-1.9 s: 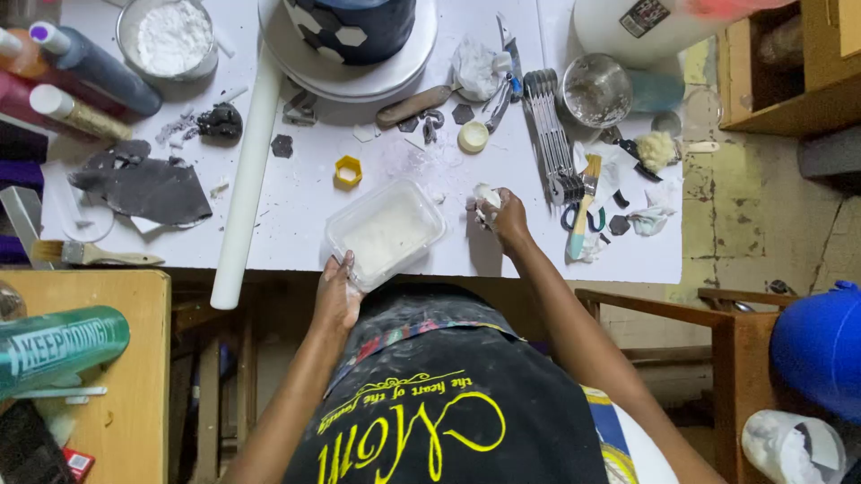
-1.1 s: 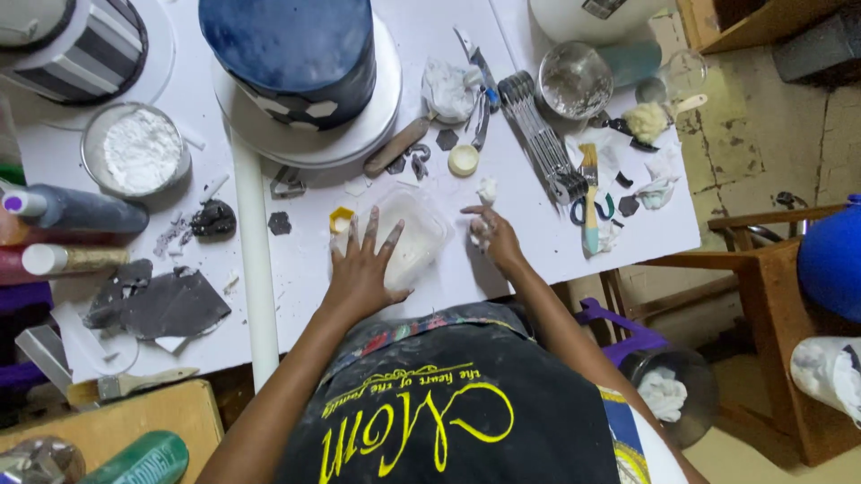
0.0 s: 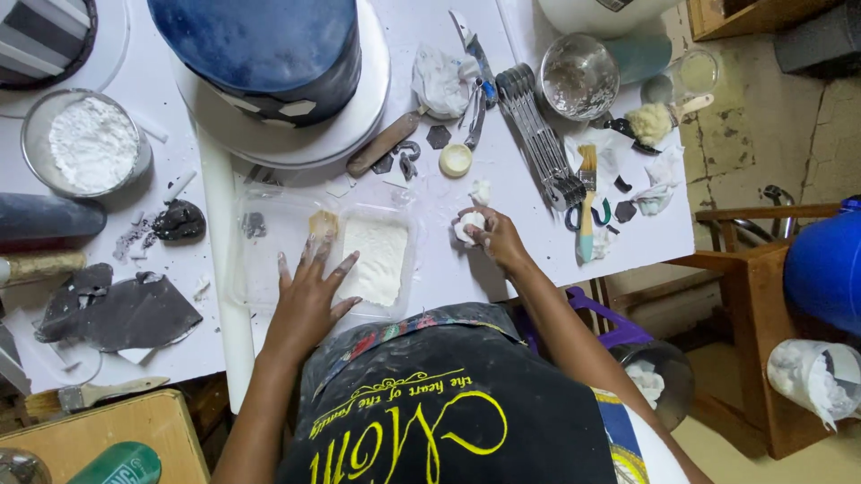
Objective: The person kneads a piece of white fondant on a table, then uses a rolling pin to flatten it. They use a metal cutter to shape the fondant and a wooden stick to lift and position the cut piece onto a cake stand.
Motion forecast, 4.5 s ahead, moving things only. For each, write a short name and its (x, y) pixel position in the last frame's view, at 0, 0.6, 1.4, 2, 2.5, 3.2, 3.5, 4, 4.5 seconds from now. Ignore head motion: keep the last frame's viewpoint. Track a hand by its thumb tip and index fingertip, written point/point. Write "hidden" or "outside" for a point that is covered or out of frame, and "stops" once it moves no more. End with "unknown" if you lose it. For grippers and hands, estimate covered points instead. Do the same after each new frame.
lump of white fondant: (470, 227) (453, 234) (488, 201) (407, 258) (401, 260) (409, 264) (453, 238) (444, 235) (464, 228)
left hand: (358, 300)/(361, 254) (367, 316)/(343, 292) (353, 272)/(354, 251) (411, 279)/(403, 247) (392, 256)/(385, 244) (408, 266)/(395, 249) (375, 252)/(373, 241) (379, 291)/(386, 258) (380, 271)/(381, 260)
right hand: (458, 229)/(459, 212) (454, 232)/(455, 215) (499, 193)/(492, 187) (399, 267)/(403, 240) (415, 253)/(407, 243) (395, 282)/(395, 250) (447, 237)/(441, 215) (439, 232)/(435, 206) (463, 231)/(467, 206)

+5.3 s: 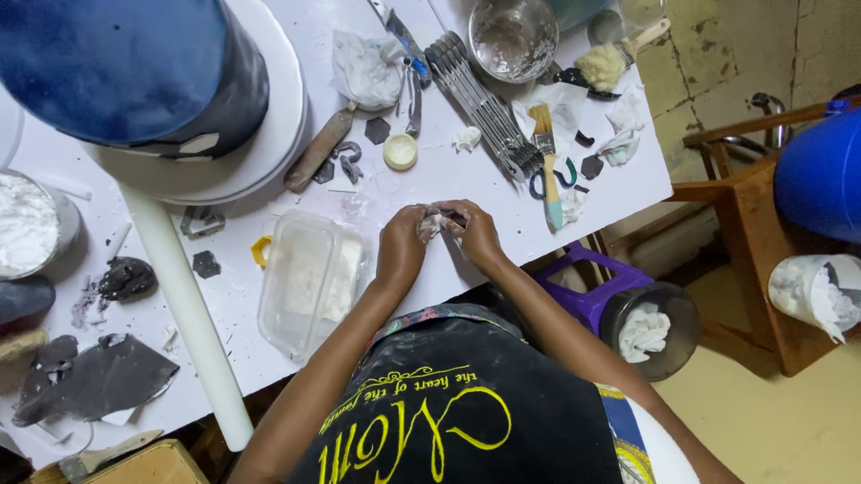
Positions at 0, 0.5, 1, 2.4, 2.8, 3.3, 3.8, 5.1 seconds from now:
lump of white fondant: (430, 225) (426, 218) (426, 232) (382, 248) (398, 216) (429, 222) (412, 214) (429, 219)
small scrap of white fondant: (467, 138) (467, 138) (467, 138) (471, 143) (452, 202) hidden hidden hidden
left hand: (430, 232)/(428, 212) (426, 254)/(421, 219) (418, 236)/(417, 226) (387, 259)/(376, 243) (404, 228)/(388, 210) (420, 229)/(415, 210) (406, 210)/(404, 203) (434, 235)/(424, 208)
right hand: (440, 222)/(439, 207) (427, 226)/(428, 209) (436, 236)/(431, 231) (465, 170)/(457, 150) (454, 206)/(454, 190) (439, 228)/(437, 212) (420, 188)/(418, 191) (444, 219)/(437, 203)

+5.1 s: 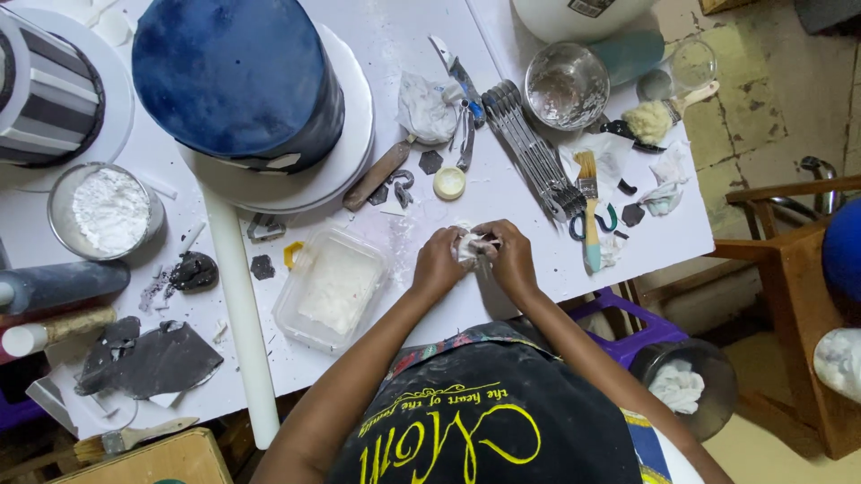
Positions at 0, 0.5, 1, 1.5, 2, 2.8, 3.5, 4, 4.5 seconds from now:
lump of white fondant: (470, 246) (456, 261) (460, 256) (472, 235) (478, 246) (456, 229) (432, 237) (444, 251) (465, 244)
left hand: (473, 262)/(465, 235) (452, 261)/(449, 250) (451, 273)/(456, 263) (465, 219)/(462, 229) (463, 254)/(471, 243) (451, 205)/(451, 211) (435, 255)/(423, 227) (454, 266)/(443, 237) (456, 264)/(456, 236)
right hand: (484, 248)/(479, 232) (467, 261)/(466, 260) (485, 269)/(469, 252) (474, 221)/(478, 226) (490, 255)/(486, 240) (465, 202)/(466, 207) (431, 282)/(433, 237) (471, 243)/(460, 228) (475, 228)/(467, 228)

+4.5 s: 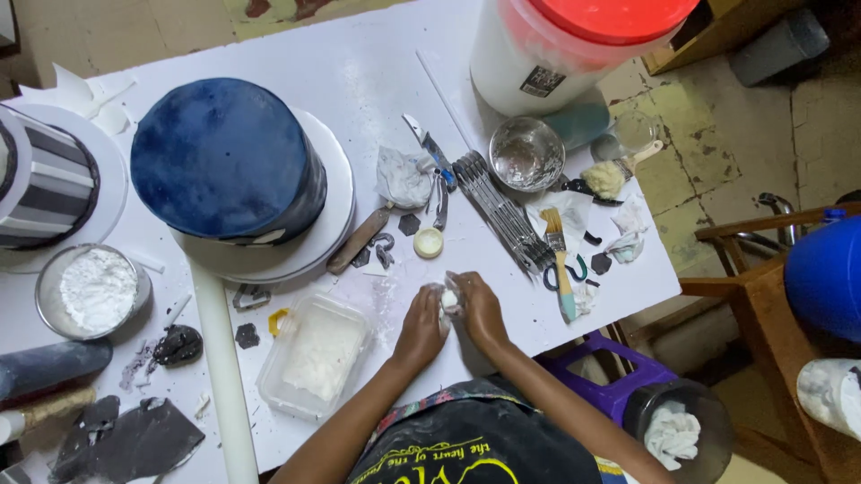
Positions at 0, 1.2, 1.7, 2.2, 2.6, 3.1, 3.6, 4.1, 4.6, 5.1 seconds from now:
lump of white fondant: (448, 298) (443, 291) (456, 288) (425, 310) (447, 311) (443, 292) (439, 287) (460, 299) (453, 305) (449, 287)
left hand: (441, 319)/(439, 291) (439, 299)/(445, 290) (453, 301)/(449, 276) (431, 322)/(418, 297) (439, 323)/(438, 293) (441, 299)/(443, 291) (441, 283)/(435, 271) (451, 318)/(450, 292) (447, 320)/(446, 302) (447, 298)/(452, 285)
right hand: (456, 283)/(449, 283) (449, 291)/(443, 279) (474, 283)/(465, 270) (452, 318)/(444, 301) (449, 321)/(454, 302) (455, 302)/(446, 286) (448, 265)/(452, 270) (464, 308)/(463, 288) (458, 295)/(452, 294) (452, 296)/(450, 277)

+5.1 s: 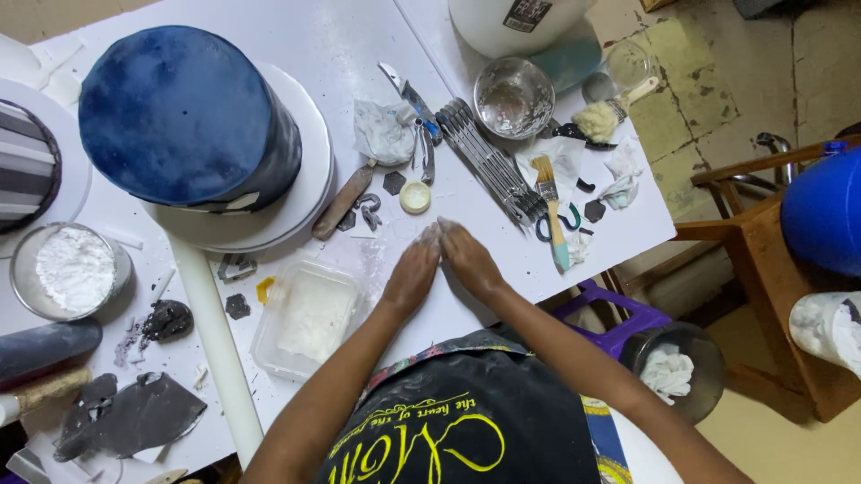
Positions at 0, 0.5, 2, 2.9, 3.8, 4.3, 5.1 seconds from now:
lump of white fondant: (440, 246) (434, 253) (430, 254) (435, 258) (393, 261) (405, 270) (424, 255)
left hand: (438, 257)/(442, 243) (431, 231)/(432, 235) (419, 241)/(420, 245) (425, 244)/(435, 229) (410, 272)/(384, 244) (421, 283)/(402, 260) (426, 251)/(417, 242)
right hand: (444, 255)/(440, 235) (439, 234)/(445, 241) (435, 232)/(439, 239) (442, 240)/(436, 229) (423, 323)/(414, 280) (449, 278)/(432, 253) (427, 238)/(429, 238)

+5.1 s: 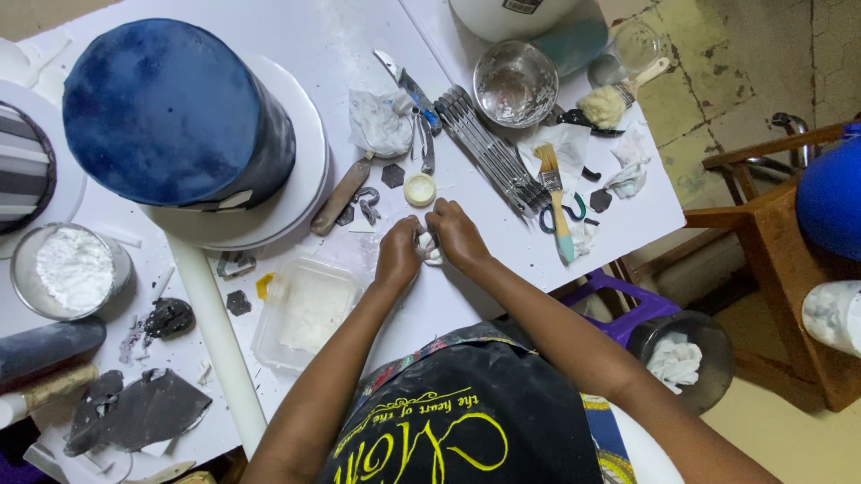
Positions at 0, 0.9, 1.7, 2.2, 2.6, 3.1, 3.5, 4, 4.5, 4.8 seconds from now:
lump of white fondant: (428, 246) (443, 247) (392, 240) (355, 261) (378, 252) (397, 257) (376, 272) (341, 267) (390, 263) (446, 252)
left hand: (429, 241)/(420, 233) (435, 251)/(443, 236) (406, 258)/(379, 227) (359, 276)/(335, 251) (390, 266)/(364, 240) (400, 264)/(393, 231) (354, 256)/(397, 242) (324, 258)/(349, 238) (394, 265)/(387, 239) (450, 275)/(433, 241)
right hand: (431, 229)/(432, 229) (450, 247)/(443, 228) (438, 322)/(420, 276) (433, 264)/(431, 221) (423, 241)/(439, 194) (413, 286)/(427, 233) (405, 285)/(407, 239) (397, 304)/(406, 243) (435, 294)/(426, 275) (471, 234)/(449, 212)

